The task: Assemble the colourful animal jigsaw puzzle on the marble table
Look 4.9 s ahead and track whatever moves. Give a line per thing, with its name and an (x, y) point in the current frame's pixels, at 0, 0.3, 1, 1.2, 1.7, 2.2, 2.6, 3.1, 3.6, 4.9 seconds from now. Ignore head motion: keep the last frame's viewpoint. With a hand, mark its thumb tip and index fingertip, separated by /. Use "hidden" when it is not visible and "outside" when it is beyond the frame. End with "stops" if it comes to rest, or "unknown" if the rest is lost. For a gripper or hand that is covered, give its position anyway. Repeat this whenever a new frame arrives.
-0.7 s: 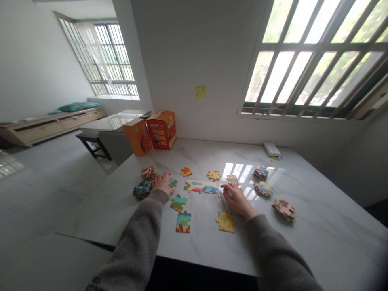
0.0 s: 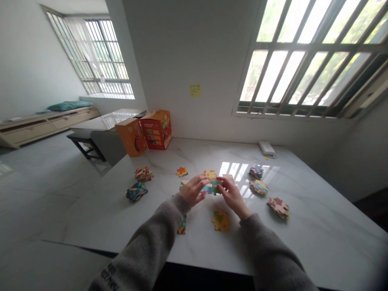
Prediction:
green corner puzzle piece: hidden hidden hidden hidden (235, 198) (234, 195) (227, 190) stops
left hand: (203, 190)/(209, 184) (201, 194)/(205, 190) (201, 195)/(206, 191) (202, 194)/(205, 191) (204, 198)/(208, 191) (204, 198)/(208, 191) (204, 198)/(208, 191) (203, 198)/(207, 191) (202, 196)/(206, 188) (176, 181)/(177, 178)
right hand: (218, 185)/(216, 180) (222, 185)/(219, 182) (217, 187)/(215, 185) (218, 189)/(214, 187) (237, 188)/(233, 184) (241, 202)/(232, 192) (234, 196)/(224, 189) (235, 195)/(223, 189) (234, 192)/(226, 187) (239, 190)/(232, 185)

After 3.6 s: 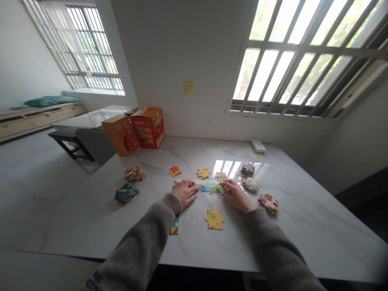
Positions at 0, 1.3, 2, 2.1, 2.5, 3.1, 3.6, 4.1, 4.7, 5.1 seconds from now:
green and orange patterned puzzle piece: (221, 176) (221, 176) (221, 176) (221, 175) (225, 175) (202, 178) (199, 184) (198, 179) (184, 171) (168, 166)
left hand: (195, 195)/(199, 186) (169, 180)/(170, 177) (170, 181)/(171, 178) (171, 181)/(172, 178) (175, 181)/(177, 177) (196, 186)/(196, 176) (193, 183)/(194, 174) (194, 189)/(193, 172) (183, 181)/(177, 167) (168, 174)/(161, 160)
right hand: (227, 190)/(219, 185) (232, 188)/(225, 182) (228, 181)/(224, 178) (226, 180)/(222, 176) (224, 178)/(226, 171) (205, 178)/(202, 182) (202, 184)/(206, 191) (201, 184)/(200, 194) (225, 175)/(222, 173) (227, 175)/(223, 173)

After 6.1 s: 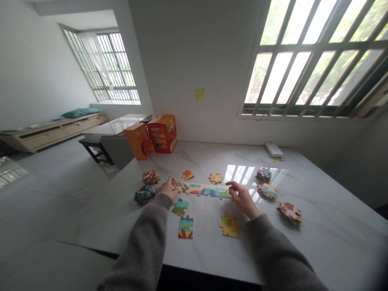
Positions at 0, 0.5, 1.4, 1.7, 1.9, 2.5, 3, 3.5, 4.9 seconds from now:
green and orange patterned puzzle piece: (180, 186) (180, 186) (180, 186) (185, 183) (198, 191) (203, 202) (209, 205) (235, 208) (235, 207)
left hand: (176, 189)/(174, 180) (176, 189)/(174, 179) (177, 189)/(174, 179) (182, 186)/(185, 174) (193, 191)/(201, 182) (206, 193)/(201, 189) (207, 193)/(207, 193) (203, 193)/(205, 193) (227, 201)/(233, 200)
right hand: (231, 189)/(226, 186) (225, 195)/(220, 193) (225, 195)/(220, 193) (225, 195)/(220, 193) (225, 195)/(221, 193) (227, 193)/(221, 188) (213, 198)/(211, 190) (239, 203)/(238, 203) (238, 212)/(235, 205)

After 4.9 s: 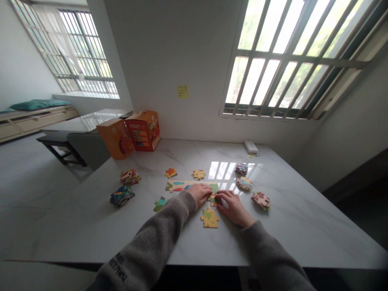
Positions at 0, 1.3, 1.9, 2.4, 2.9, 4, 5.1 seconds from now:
yellow puzzle piece: (199, 174) (199, 174) (198, 174) (199, 171) (200, 183) (197, 181) (202, 184)
left hand: (208, 195)/(214, 194) (214, 205)/(214, 195) (188, 183)/(189, 186) (191, 176)/(191, 173) (199, 178)/(196, 177) (196, 178)/(193, 177) (200, 183)/(197, 182)
right hand: (218, 205)/(216, 198) (217, 201)/(216, 196) (204, 176)/(201, 172) (201, 176)/(199, 170) (207, 179)/(204, 173) (220, 177)/(217, 174) (208, 181)/(206, 181)

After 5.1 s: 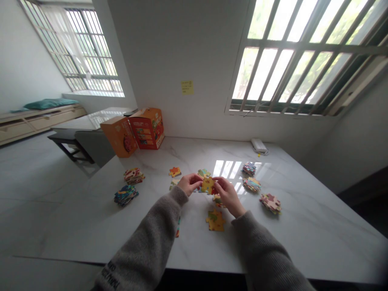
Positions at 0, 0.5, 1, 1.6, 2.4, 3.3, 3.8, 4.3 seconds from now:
yellow puzzle piece: (207, 185) (207, 180) (201, 175) (207, 185) (208, 188) (254, 185) stops
left hand: (205, 184)/(202, 182) (198, 172)/(197, 175) (197, 173)/(195, 170) (205, 182)/(203, 180) (204, 181)/(202, 179) (189, 172)/(191, 172) (192, 179)/(195, 178) (197, 177)/(197, 173)
right hand: (214, 182)/(212, 181) (212, 183)/(213, 178) (222, 178)/(222, 177) (211, 185)/(210, 184) (212, 183)/(212, 189) (235, 176)/(233, 173) (200, 175)/(207, 171) (206, 166)/(207, 168)

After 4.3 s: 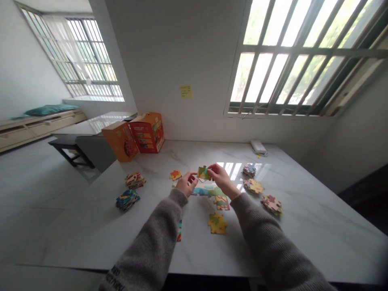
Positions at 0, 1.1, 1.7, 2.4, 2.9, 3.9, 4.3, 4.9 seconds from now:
green and yellow puzzle piece: (204, 173) (206, 190) (210, 190) (211, 197) (214, 194) (168, 187) (168, 190) (168, 191)
left hand: (197, 180)/(197, 176) (204, 186)/(202, 181) (207, 186)/(206, 183) (211, 190)/(208, 188) (210, 193)/(208, 186) (162, 187)/(165, 180) (164, 189)/(167, 182) (168, 194)/(170, 184)
right hand: (206, 169)/(208, 171) (218, 189)/(217, 183) (217, 189)/(219, 192) (221, 204)/(217, 195) (222, 197)/(219, 187) (205, 192)/(200, 191) (202, 198)/(196, 195) (201, 198)/(196, 194)

